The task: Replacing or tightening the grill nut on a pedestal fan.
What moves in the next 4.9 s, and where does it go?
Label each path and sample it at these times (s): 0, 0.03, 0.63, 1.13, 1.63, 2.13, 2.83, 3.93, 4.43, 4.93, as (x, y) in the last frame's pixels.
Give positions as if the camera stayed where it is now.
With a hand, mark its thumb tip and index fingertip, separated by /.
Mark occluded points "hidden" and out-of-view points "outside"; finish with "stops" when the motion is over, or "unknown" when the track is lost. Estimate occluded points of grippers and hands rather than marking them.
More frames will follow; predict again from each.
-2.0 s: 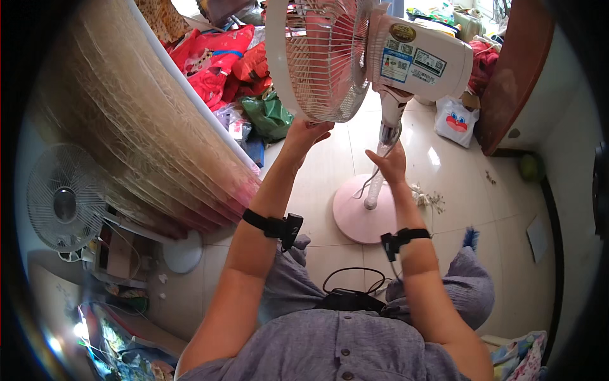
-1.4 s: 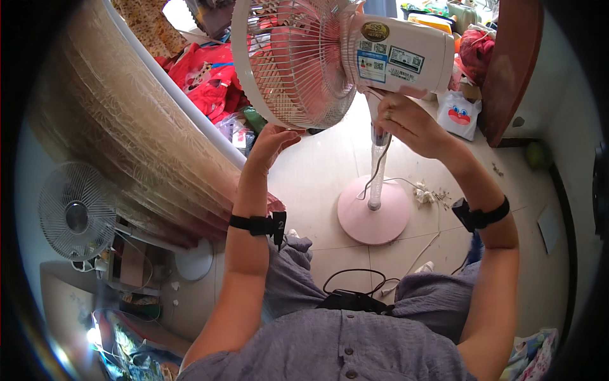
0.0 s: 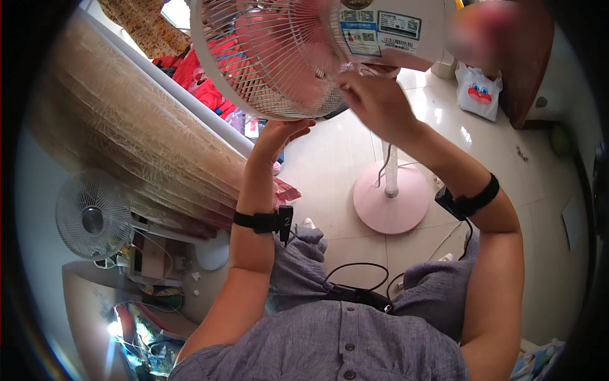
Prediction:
pink and white pedestal fan: (328, 46) (329, 46) (330, 42) (328, 40) (334, 35) (340, 27) (351, 19) (344, 19) (349, 18) (351, 16)
thin cotton swab: (332, 81) (333, 80) (343, 72) (331, 120) (323, 76) (310, 19) hidden hidden hidden hidden
left hand: (307, 120)/(308, 110) (306, 120)/(307, 110) (308, 121)/(309, 114) (311, 120)/(310, 109) (315, 121)/(313, 111) (322, 114)/(319, 106) (336, 117)/(326, 91) (332, 110)/(317, 91) (335, 107)/(320, 90) (336, 107)/(320, 90)
right hand: (345, 95)/(344, 89) (342, 101)/(341, 95) (360, 80)/(352, 71) (354, 123)/(348, 122) (351, 86)/(359, 86) (317, 21)/(333, 26) outside (285, 64)/(306, 68) (292, 85)/(310, 91) (292, 79)/(316, 82)

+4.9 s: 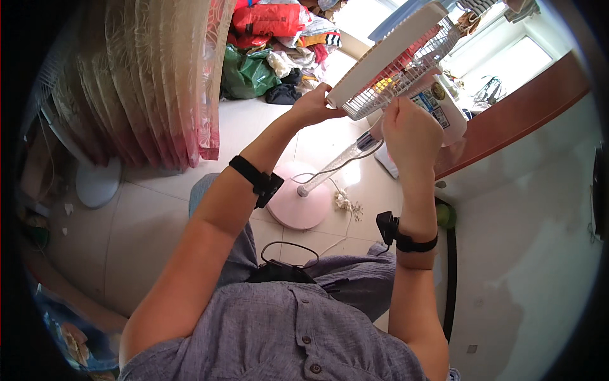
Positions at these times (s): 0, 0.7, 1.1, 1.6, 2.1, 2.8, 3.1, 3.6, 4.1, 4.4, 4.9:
pink and white pedestal fan: (407, 78) (404, 76) (404, 78) (400, 78) (401, 83) (394, 81) (393, 79) (397, 80) (399, 81) (399, 81) (392, 82)
thin cotton swab: hidden (386, 88) (387, 91) (378, 102) (359, 100) (368, 109) (346, 100) (359, 97) (360, 95) (365, 102) (359, 119)
left hand: (344, 115)/(333, 92) (343, 116)/(331, 93) (345, 116)/(332, 93) (343, 115)/(334, 93) (343, 118)/(343, 98) (338, 115)/(341, 99) (334, 113)/(335, 96) (343, 114)/(344, 96) (344, 115)/(345, 96) (341, 116)/(342, 97) (334, 116)/(338, 101)
right hand: (394, 102)/(396, 113) (382, 95)/(385, 108) (386, 99)/(388, 111) (380, 106)/(383, 115) (360, 111)/(365, 117) (365, 116)/(366, 126) (347, 110)/(349, 121) (358, 105)/(359, 117) (358, 104)/(358, 114) (364, 108)/(362, 119) (358, 126)/(358, 135)

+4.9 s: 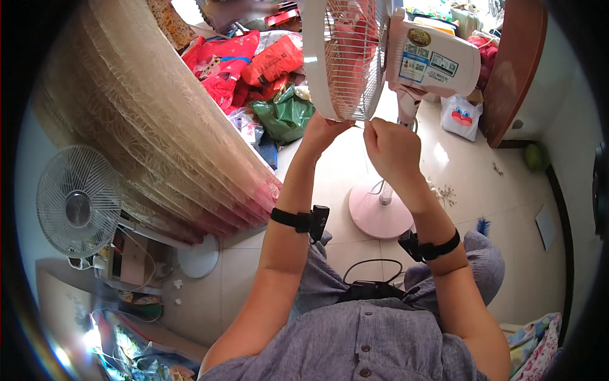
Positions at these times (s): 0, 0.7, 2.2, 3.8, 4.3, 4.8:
pink and white pedestal fan: (383, 57) (372, 57) (354, 51) (345, 68) (344, 59) (343, 57)
thin cotton swab: (364, 118) (367, 110) (368, 114) (356, 110) (355, 110) (352, 106)
left hand: (352, 125)/(350, 108) (344, 119)/(340, 110) (327, 112)/(324, 100) (340, 122)/(325, 96) (331, 121)/(320, 97) (331, 121)/(317, 94)
right hand: (367, 126)/(374, 133) (375, 118)/(381, 124) (371, 124)/(372, 131) (357, 111)/(354, 115) (360, 116)/(358, 119) (356, 109)/(353, 112)

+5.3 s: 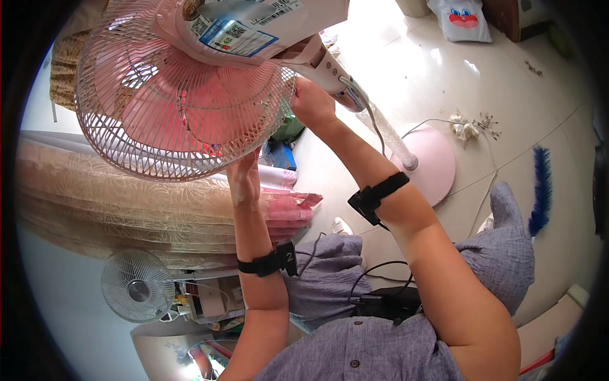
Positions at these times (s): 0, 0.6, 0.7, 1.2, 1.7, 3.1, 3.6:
pink and white pedestal fan: (219, 67) (216, 69) (217, 70) (223, 78) (228, 71) (243, 58) (241, 63)
thin cotton swab: (288, 93) (286, 93) (287, 92) (284, 106) (277, 134) hidden (289, 131)
left hand: (247, 150)/(232, 125) (246, 151)/(228, 125) (247, 152)/(230, 124) (257, 140)/(232, 119) (259, 139)/(239, 115) (265, 142)/(255, 126) (264, 142)/(253, 124)
right hand: (288, 91)/(289, 91) (295, 98)/(296, 101) (289, 97)/(290, 100) (289, 109)/(287, 112) (283, 131)/(281, 136) (290, 124)/(289, 129) (289, 123)/(288, 126)

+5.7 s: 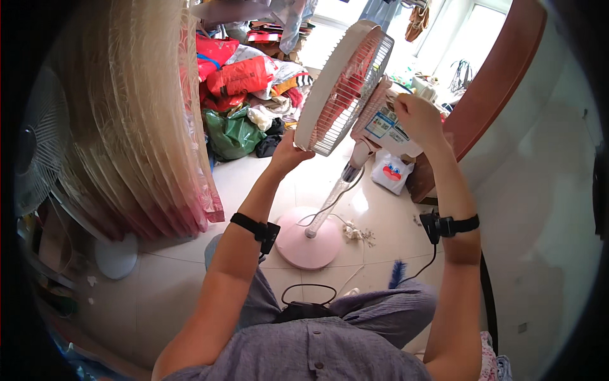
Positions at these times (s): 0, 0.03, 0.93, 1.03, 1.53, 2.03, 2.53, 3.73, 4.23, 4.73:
pink and white pedestal fan: (362, 103) (361, 101) (359, 103) (360, 104) (358, 103) (353, 101) (350, 104) (345, 103) (346, 101) (344, 98)
thin cotton swab: (391, 97) (393, 97) (366, 102) (377, 109) (379, 105) (371, 98) (359, 114) (356, 122) (357, 109) (365, 97)
right hand: (395, 94)/(399, 97) (397, 99)/(401, 102) (374, 110)/(375, 108) (382, 111)/(384, 114) (381, 110)/(382, 112) (377, 98)/(379, 104) (363, 121)/(362, 127) (360, 129)/(361, 132) (360, 115)/(359, 114) (366, 110)/(368, 113)

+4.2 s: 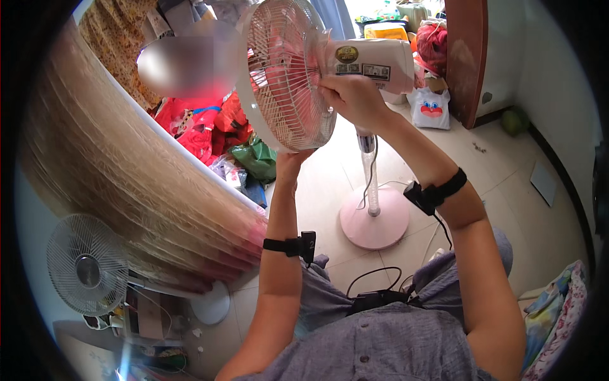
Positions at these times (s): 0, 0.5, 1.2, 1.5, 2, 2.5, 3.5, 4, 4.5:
thin cotton swab: (316, 86) (317, 69) (328, 78) (337, 77) (320, 102) (324, 99) (307, 134) (315, 128) (313, 119)
right hand: (321, 90)/(323, 88) (326, 80)/(332, 81) (333, 83)/(340, 85) (343, 79)/(347, 82) (329, 109)/(319, 99) (333, 101)/(335, 101) (326, 135)/(326, 131) (325, 129)/(322, 127) (328, 119)/(327, 116)

